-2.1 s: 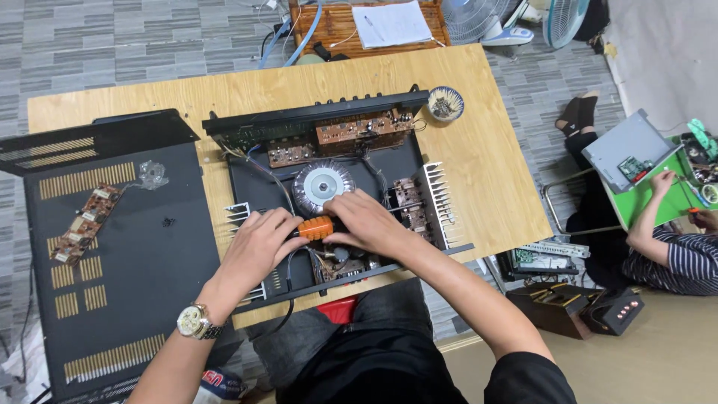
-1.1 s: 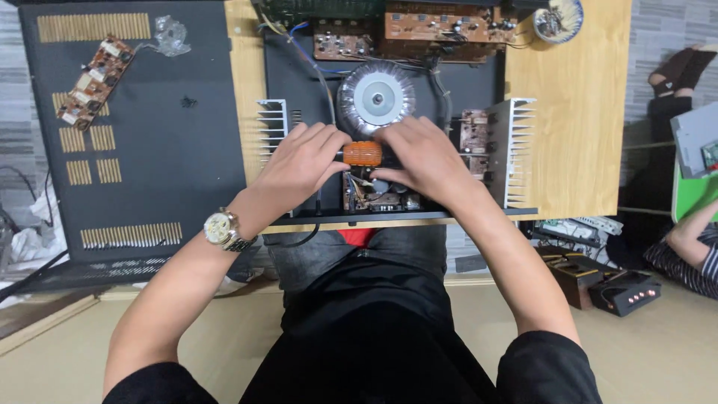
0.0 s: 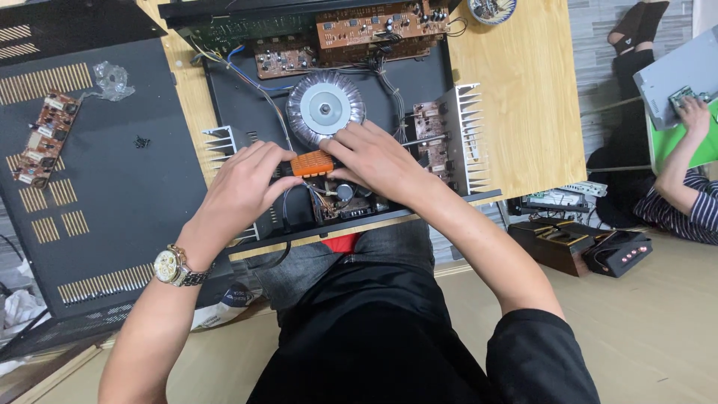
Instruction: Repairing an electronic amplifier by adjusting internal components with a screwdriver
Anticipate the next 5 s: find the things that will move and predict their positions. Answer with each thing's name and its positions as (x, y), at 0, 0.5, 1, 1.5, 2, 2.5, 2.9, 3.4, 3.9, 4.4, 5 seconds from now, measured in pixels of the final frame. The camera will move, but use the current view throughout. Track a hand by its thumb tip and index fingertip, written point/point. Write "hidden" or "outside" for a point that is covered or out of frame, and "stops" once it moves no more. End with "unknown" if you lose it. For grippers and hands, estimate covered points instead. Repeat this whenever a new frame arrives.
left hand: (299, 182)/(294, 159) (297, 179)/(293, 158) (298, 179)/(294, 159) (301, 178)/(296, 157) (298, 176)/(299, 152) (300, 173)/(300, 148) (302, 168)/(293, 161) (295, 173)/(290, 152) (294, 181)/(291, 151) (293, 174)/(290, 150) (293, 171)/(291, 152)
right hand: (326, 176)/(322, 147) (326, 175)/(324, 148) (327, 175)/(324, 147) (323, 180)/(321, 143) (332, 170)/(328, 130) (330, 178)/(328, 141) (346, 167)/(338, 144) (343, 167)/(331, 142) (342, 163)/(331, 142) (341, 163)/(335, 142) (340, 165)/(338, 141)

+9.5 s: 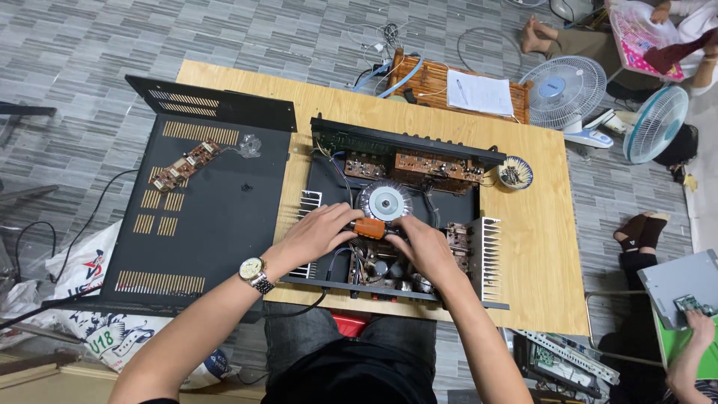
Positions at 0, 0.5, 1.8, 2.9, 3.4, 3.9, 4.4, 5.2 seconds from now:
orange-handled screwdriver: (374, 228) (374, 231) (376, 232) (375, 238) (375, 234) (378, 232) (376, 246) (542, 214)
right hand: (390, 238)/(391, 226) (385, 250)/(397, 227) (393, 236)/(396, 228) (385, 253)/(399, 227) (388, 247)/(397, 227) (389, 247)/(401, 224) (380, 254)/(396, 234) (527, 215)/(529, 213)

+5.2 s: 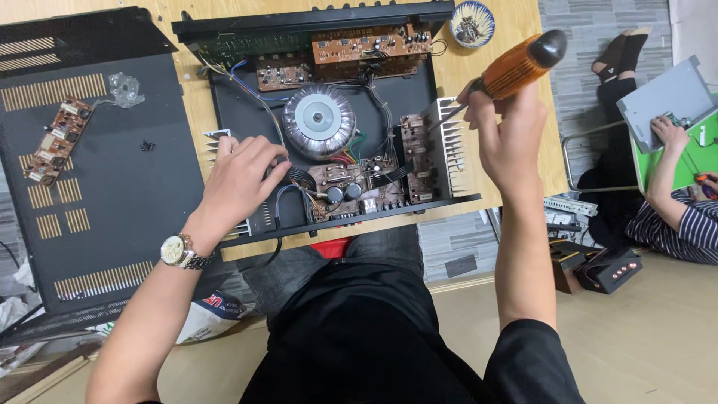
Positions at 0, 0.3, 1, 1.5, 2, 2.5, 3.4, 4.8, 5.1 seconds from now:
orange-handled screwdriver: (499, 79) (466, 85) (459, 83) (426, 112) (404, 169) (455, 165) (488, 175) (297, 138) (305, 134)
left hand: (288, 164)/(282, 160) (289, 164)/(282, 159) (290, 166)/(283, 159) (335, 191)/(316, 134) (281, 171)/(301, 199) (137, 136)/(133, 148) (139, 140)/(133, 146) (283, 145)/(289, 128) (291, 136)/(295, 124)
right hand: (481, 86)/(482, 82) (449, 100)/(461, 86) (440, 99)/(453, 83) (384, 125)/(393, 136) (378, 192)/(382, 158) (433, 174)/(438, 161) (465, 190)/(468, 166) (309, 150)/(305, 123) (319, 145)/(315, 119)

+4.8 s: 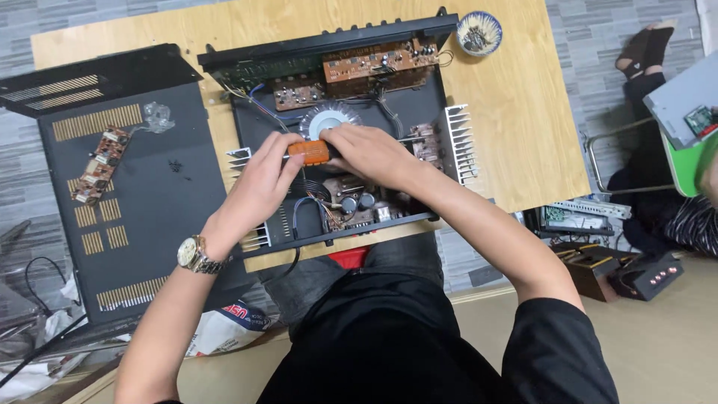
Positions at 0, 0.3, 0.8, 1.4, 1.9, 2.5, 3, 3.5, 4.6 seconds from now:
orange-handled screwdriver: (314, 151) (322, 147) (324, 149) (322, 148) (321, 149) (316, 153) (327, 145) (331, 141) (329, 138)
left hand: (301, 158)/(307, 142) (309, 150)/(312, 138) (309, 152)/(312, 139) (307, 154)/(310, 138) (307, 155)/(308, 137) (303, 163)/(297, 154) (310, 162)/(304, 148) (310, 160)/(303, 146) (311, 156)/(296, 150)
right hand: (326, 162)/(322, 137) (335, 156)/(331, 133) (338, 158)/(331, 133) (338, 159)/(329, 132) (338, 159)/(330, 132) (332, 165)/(331, 138) (348, 159)/(343, 130) (350, 151)/(347, 120) (351, 146)/(345, 116)

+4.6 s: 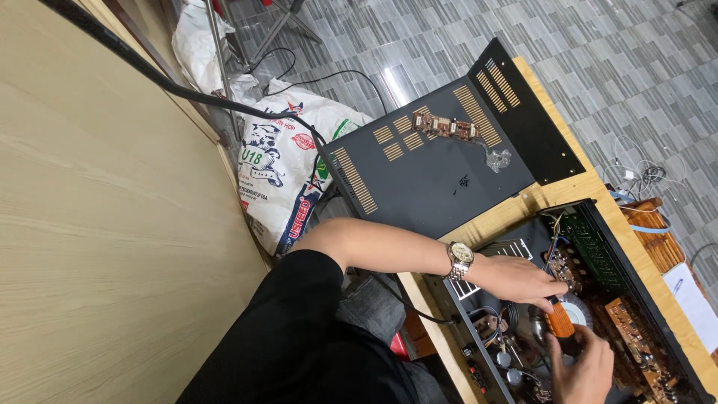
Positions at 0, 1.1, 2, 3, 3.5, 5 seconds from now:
left hand: (550, 316)/(542, 297) (546, 303)/(571, 302) stops
right hand: (548, 338)/(578, 328) (565, 340)/(586, 333) (554, 344)/(577, 337) (569, 345)/(575, 338) (567, 343)/(580, 336) (562, 341)/(580, 342)

